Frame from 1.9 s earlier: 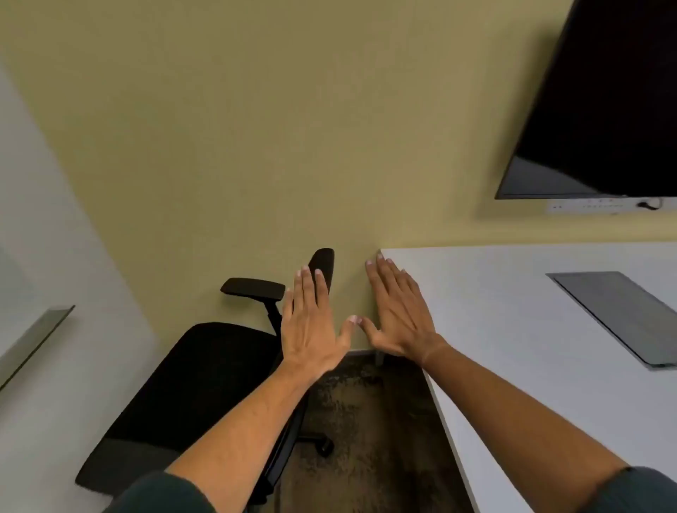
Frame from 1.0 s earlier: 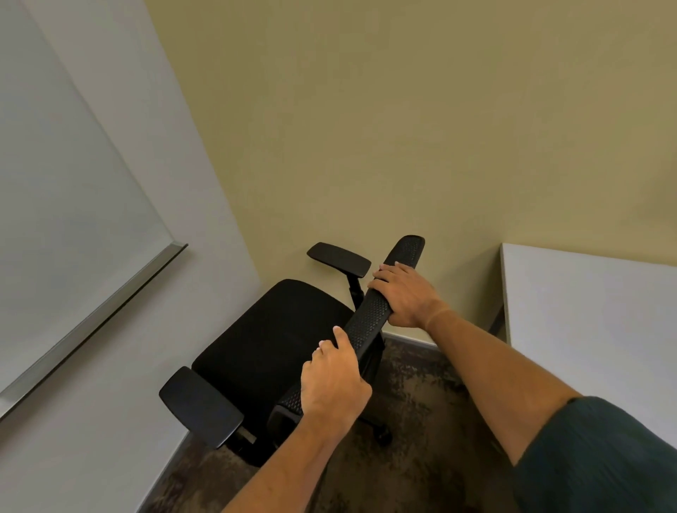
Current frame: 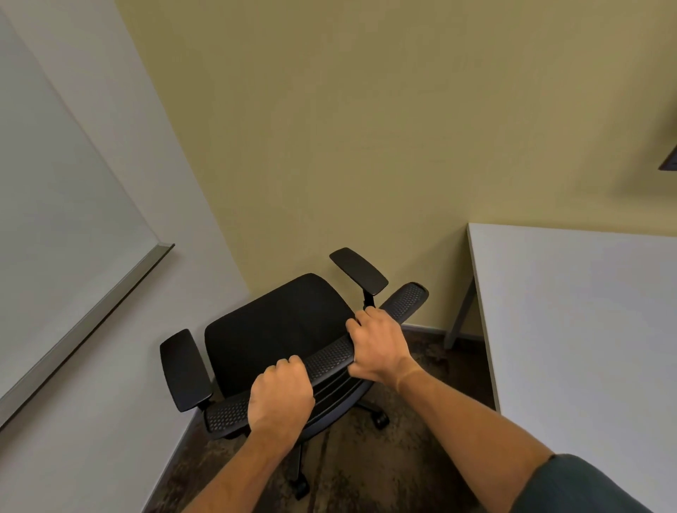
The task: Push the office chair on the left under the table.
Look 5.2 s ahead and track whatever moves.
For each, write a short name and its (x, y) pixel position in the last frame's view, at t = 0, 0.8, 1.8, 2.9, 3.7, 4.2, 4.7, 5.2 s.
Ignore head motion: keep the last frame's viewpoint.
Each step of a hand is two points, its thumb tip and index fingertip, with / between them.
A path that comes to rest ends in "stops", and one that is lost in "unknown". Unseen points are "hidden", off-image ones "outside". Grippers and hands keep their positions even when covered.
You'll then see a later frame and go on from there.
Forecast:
black office chair with slatted mesh back: (312, 354) (325, 394) (375, 375) (389, 358) (416, 347) (415, 345) (424, 349) (435, 340)
left hand: (304, 378)/(301, 375) (276, 422)/(284, 407) (328, 363)/(338, 352) (350, 320)/(365, 314) (376, 287)/(381, 294) (384, 293)/(395, 288) (396, 286)/(408, 287) (429, 279)/(436, 283)
right hand: (352, 362)/(358, 342) (348, 433)/(363, 417) (373, 406)/(392, 397) (354, 377)/(375, 370) (372, 350)/(401, 324) (391, 336)/(404, 327) (404, 339)/(413, 332) (428, 332)/(430, 323)

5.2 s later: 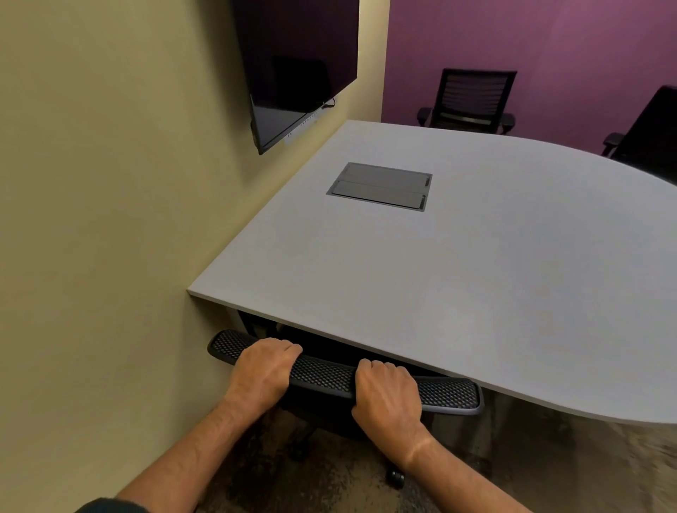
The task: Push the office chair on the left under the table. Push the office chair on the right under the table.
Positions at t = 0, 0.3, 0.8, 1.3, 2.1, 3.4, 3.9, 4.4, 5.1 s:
black office chair with slatted mesh back: (326, 386) (333, 380) (341, 377) (353, 380) stops
black office chair with loop-top backrest: hidden hidden (584, 458) (584, 458) (584, 458) (584, 458) (584, 458) (584, 458) outside
left hand: (292, 362)/(298, 357) (292, 341)/(300, 336) (285, 335)/(295, 325) (312, 360)/(317, 303) (440, 316)/(439, 245) outside outside outside outside
right hand: (368, 389)/(362, 383) (366, 378)/(360, 372) (353, 361)/(352, 359) (329, 356)/(357, 313) (455, 313)/(533, 275) outside outside outside outside

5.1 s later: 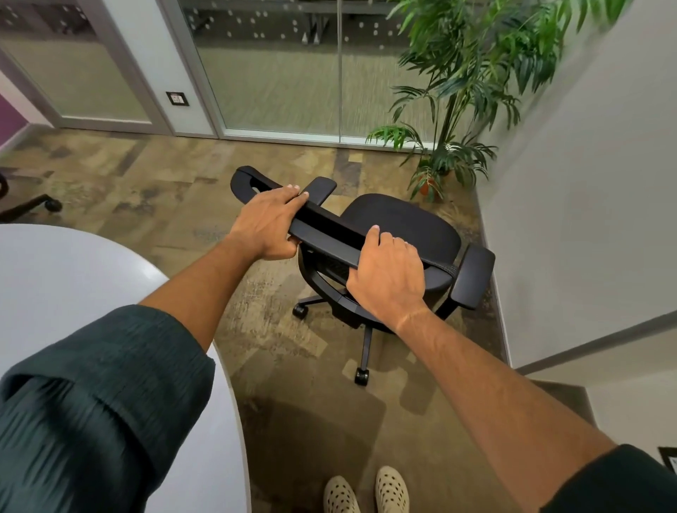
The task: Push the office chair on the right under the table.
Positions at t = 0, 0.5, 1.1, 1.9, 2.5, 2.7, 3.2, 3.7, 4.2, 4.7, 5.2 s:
black office chair with loop-top backrest: (354, 254) (352, 265) (352, 295) (394, 343) (408, 425) (412, 467) outside outside outside outside outside
left hand: (295, 241)/(303, 191) (297, 247)/(298, 215) (301, 288)/(294, 257) (371, 367)/(350, 341) (402, 480)/(373, 450) outside/(370, 501) outside outside outside outside outside
right hand: (352, 263)/(379, 227) (357, 270)/(378, 256) (368, 303)/(385, 283) (419, 358)/(428, 320) (455, 463)/(417, 403) (465, 502)/(415, 445) outside outside outside outside outside

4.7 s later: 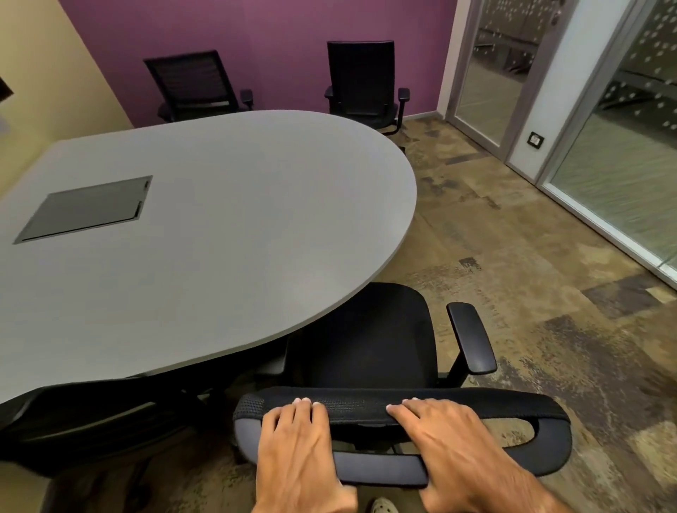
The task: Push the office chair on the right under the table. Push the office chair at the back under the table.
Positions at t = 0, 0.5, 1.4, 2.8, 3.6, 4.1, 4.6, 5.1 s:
black office chair with loop-top backrest: (370, 391) (346, 393) (343, 364) (352, 314) (359, 312) (358, 331) stops
left hand: (349, 470)/(323, 395) (336, 472)/(301, 397) (347, 402)/(311, 362) (348, 319)/(306, 296) (365, 318)/(316, 281) (392, 234)/(365, 186) (446, 187)/(428, 141) (509, 143)/(494, 99)
right hand: (410, 482)/(383, 399) (401, 466)/(360, 389) (402, 389)/(365, 338) (379, 315)/(358, 270) (378, 312)/(359, 259) (398, 230)/(421, 175) (449, 177)/(491, 130) (525, 137)/(565, 93)

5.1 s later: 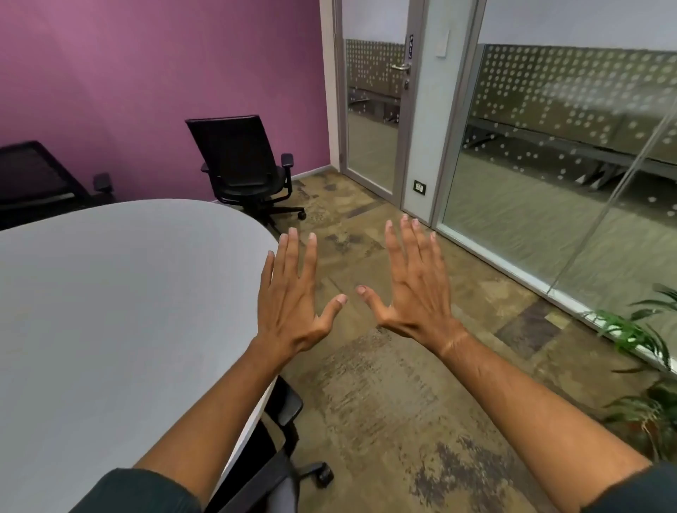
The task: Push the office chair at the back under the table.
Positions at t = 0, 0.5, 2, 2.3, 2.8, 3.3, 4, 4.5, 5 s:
left hand: (343, 293)/(310, 237) (361, 207)/(333, 169) (276, 114)/(258, 98) (250, 110)/(233, 95) (232, 114)/(217, 98) (224, 120)/(210, 102) (207, 126)/(206, 123) (212, 126)/(208, 126) (223, 128)/(217, 128)
right hand: (359, 284)/(393, 223) (376, 214)/(397, 171) (282, 114)/(286, 93) (262, 113)/(265, 93) (244, 115)/(244, 98) (230, 119)/(232, 104) (226, 123)/(232, 119) (230, 122)/(236, 121) (242, 123)/(245, 121)

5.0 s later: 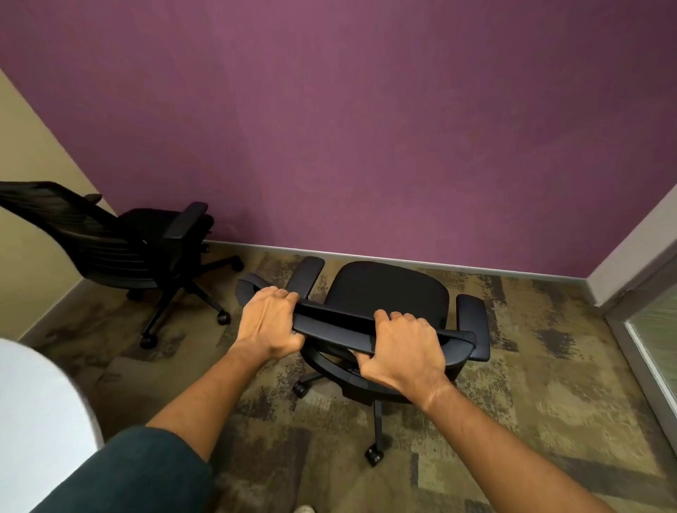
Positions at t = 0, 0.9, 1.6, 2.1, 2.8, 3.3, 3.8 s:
black office chair with loop-top backrest: (354, 333) (340, 361) (310, 370) (299, 361) (273, 347) (248, 334) (238, 327)
left hand: (297, 332)/(293, 311) (298, 406)/(277, 392) (301, 426)/(274, 424) (322, 385)/(294, 394) (311, 331)/(283, 349) (295, 296)/(279, 316) (287, 260)/(275, 280)
right hand: (357, 349)/(381, 328) (368, 397)/(378, 363) (364, 389)/(360, 354) (365, 341)/(351, 316) (336, 293)/(309, 281) (307, 262)/(277, 258) (288, 233)/(260, 238)

